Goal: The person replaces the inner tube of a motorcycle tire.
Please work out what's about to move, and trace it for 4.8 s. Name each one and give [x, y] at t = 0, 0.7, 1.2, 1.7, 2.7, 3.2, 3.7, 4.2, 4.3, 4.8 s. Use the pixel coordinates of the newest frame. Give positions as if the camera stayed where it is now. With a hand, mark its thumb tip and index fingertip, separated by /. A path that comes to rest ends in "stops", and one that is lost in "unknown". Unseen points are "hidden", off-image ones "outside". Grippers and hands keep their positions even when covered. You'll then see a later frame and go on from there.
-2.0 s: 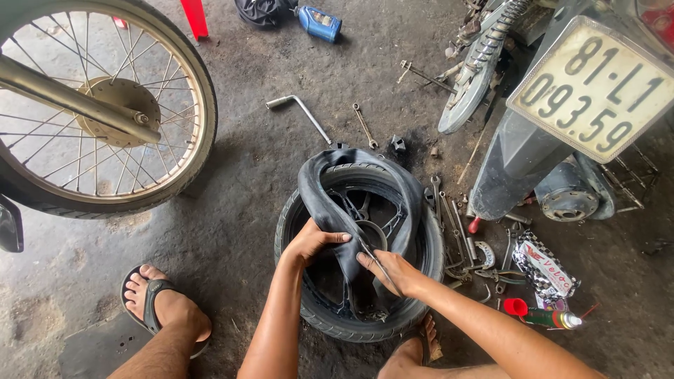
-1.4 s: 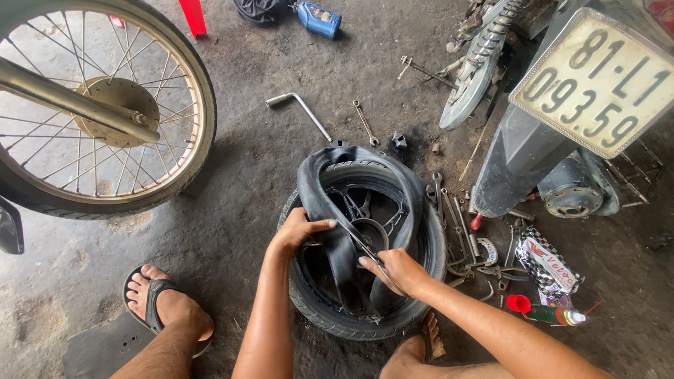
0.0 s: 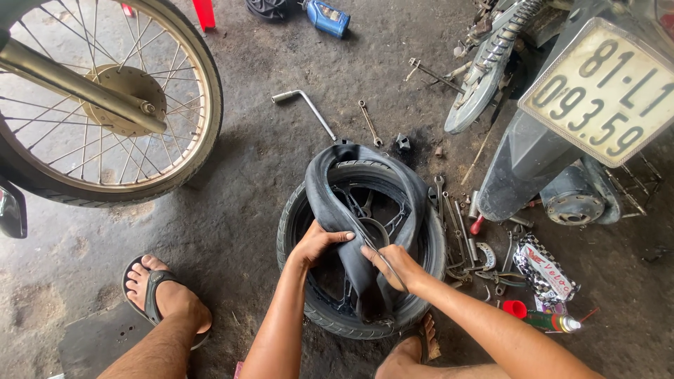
black rubber inner tube: [340, 218] [341, 221] [341, 223] [343, 225] [350, 216] [349, 220] [348, 222] [367, 207] [377, 206] [370, 242]
metal scissors: [377, 254] [378, 257] [378, 257] [379, 257] [393, 253] [387, 255] [384, 251] [391, 231] [402, 223] [414, 232]
left hand: [351, 237]/[348, 219] [353, 239]/[350, 222] [355, 245]/[353, 227] [357, 249]/[357, 231] [361, 234]/[360, 221] [361, 241]/[359, 223] [361, 247]/[358, 223] [368, 243]/[369, 221] [375, 253]/[377, 222] [350, 231]/[364, 229]
right hand: [364, 250]/[384, 276] [364, 252]/[382, 273] [364, 251]/[374, 268] [363, 251]/[388, 275] [382, 242]/[400, 270] [374, 248]/[396, 273] [369, 243]/[397, 271] [380, 224]/[394, 246] [388, 214]/[390, 232] [408, 275]/[406, 258]

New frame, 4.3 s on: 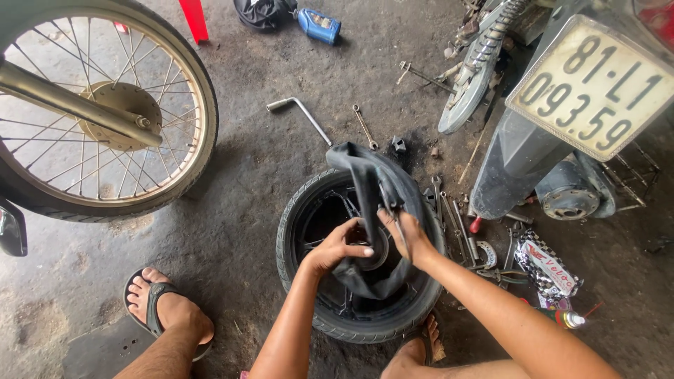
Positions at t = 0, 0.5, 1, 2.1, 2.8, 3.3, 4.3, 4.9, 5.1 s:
black rubber inner tube: [371, 205] [365, 242] [363, 244] [362, 231] [359, 236] [360, 235] [360, 236] stops
metal scissors: [396, 221] [407, 230] [391, 267] [397, 255] [386, 248] [383, 247] [390, 257] [389, 261] [389, 263]
left hand: [369, 252]/[371, 222] [345, 232]/[359, 229] [345, 222]/[343, 228] [366, 243]/[361, 221] [355, 230]/[349, 214] [363, 241]/[359, 225] [357, 240]/[352, 223] [360, 251]/[356, 234] [363, 255]/[361, 238]
right hand: [382, 213]/[385, 231] [402, 273]/[400, 255] [380, 274]/[405, 275] [383, 255]/[395, 255] [378, 256]/[406, 268] [376, 256]/[396, 266] [376, 257]/[384, 261] [375, 262]/[383, 263] [373, 263]/[383, 265]

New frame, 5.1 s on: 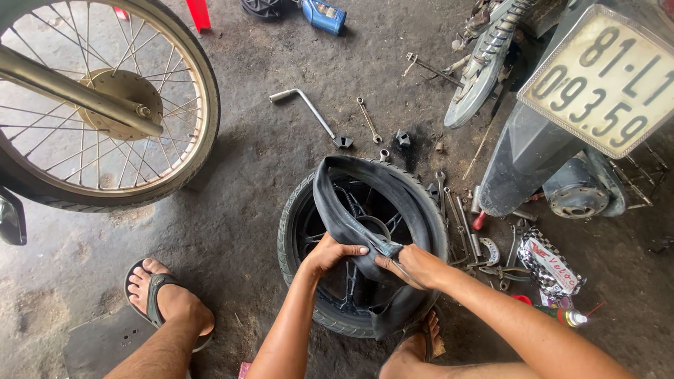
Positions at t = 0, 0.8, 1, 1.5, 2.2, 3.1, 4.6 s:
left hand: [366, 251]/[363, 234] [360, 240]/[358, 228] [359, 239]/[357, 228] [362, 246]/[360, 229] [353, 232]/[352, 230] [362, 243]/[361, 238] [365, 250]/[366, 237]
right hand: [376, 260]/[385, 262] [376, 259]/[389, 263] [378, 261]/[390, 262] [376, 263]/[389, 269] [378, 264]/[397, 277] [373, 259]/[378, 262] [375, 259]/[383, 272]

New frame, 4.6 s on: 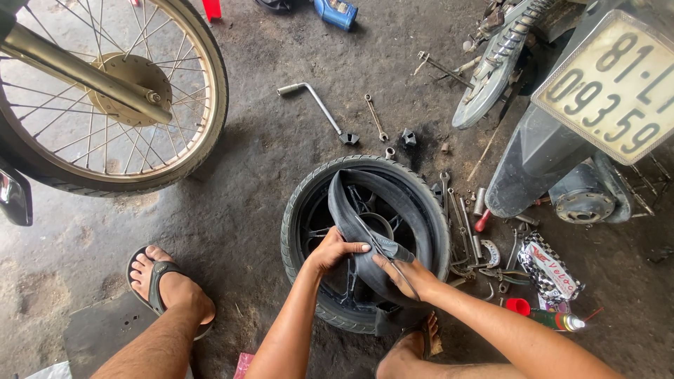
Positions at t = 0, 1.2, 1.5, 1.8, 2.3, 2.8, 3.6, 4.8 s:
black rubber inner tube: [374, 244] [462, 199] [396, 205] [339, 211] [338, 206] [341, 208] [345, 206] [350, 209]
metal scissors: [383, 256] [525, 230] [438, 261] [372, 269] [370, 263] [373, 262] stops
left hand: [367, 248]/[368, 236] [422, 142]/[428, 124] [370, 176]/[375, 152] [334, 216]/[330, 198] [342, 216]/[339, 200] [350, 234]/[347, 199] [356, 230]/[351, 197] [360, 237]/[357, 203]
right hand: [377, 258]/[384, 271] [505, 240]/[519, 206] [424, 274]/[434, 256] [358, 268]/[368, 284] [355, 256]/[365, 275] [360, 253]/[366, 274] [362, 256]/[374, 276] [363, 254]/[374, 274]

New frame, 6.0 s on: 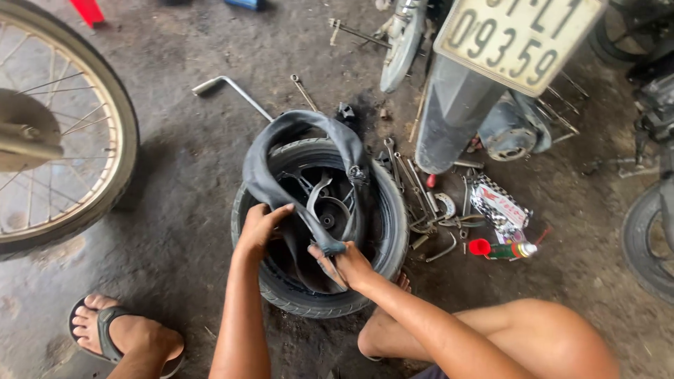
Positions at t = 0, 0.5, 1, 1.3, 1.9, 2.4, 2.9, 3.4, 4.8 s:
left hand: [292, 209]/[291, 208] [304, 234]/[301, 211] [305, 237]/[303, 214] [305, 238]/[303, 215] [295, 217]/[291, 209] [300, 232]/[299, 211] [301, 233]/[297, 212] [305, 238]/[303, 214] [288, 209]/[294, 214]
right hand: [312, 249]/[326, 259] [318, 248]/[329, 264] [315, 250]/[334, 270] [315, 249]/[328, 260] [316, 254]/[336, 273] [315, 247]/[322, 248] [316, 251]/[335, 272] [313, 247]/[318, 253] [310, 253]/[332, 273]

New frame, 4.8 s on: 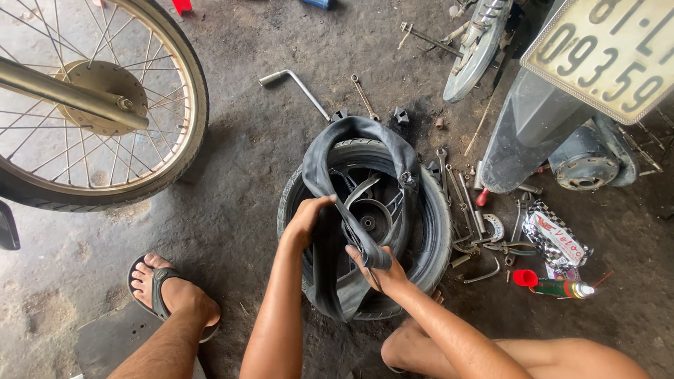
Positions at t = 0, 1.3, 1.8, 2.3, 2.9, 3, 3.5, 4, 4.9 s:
black rubber inner tube: [343, 211] [336, 210] [336, 212] [339, 213] [341, 212] [341, 212] [343, 213] [355, 212] [354, 254]
metal scissors: [362, 258] [363, 252] [359, 250] [359, 243] [361, 243] [361, 243] [360, 236] [371, 209] [408, 275]
left hand: [332, 204]/[338, 210] [340, 230]/[338, 204] [341, 228]/[337, 204] [346, 235]/[345, 207] [346, 238]/[345, 206] [346, 238]/[345, 207] [349, 243]/[349, 210] [325, 198]/[345, 182] [297, 187]/[305, 193]
right hand: [349, 250]/[367, 274] [353, 239]/[354, 267] [347, 244]/[350, 258] [353, 239]/[349, 255] [353, 237]/[352, 264] [351, 237]/[352, 261] [353, 232]/[348, 257] [358, 207]/[341, 208] [405, 286]/[416, 280]

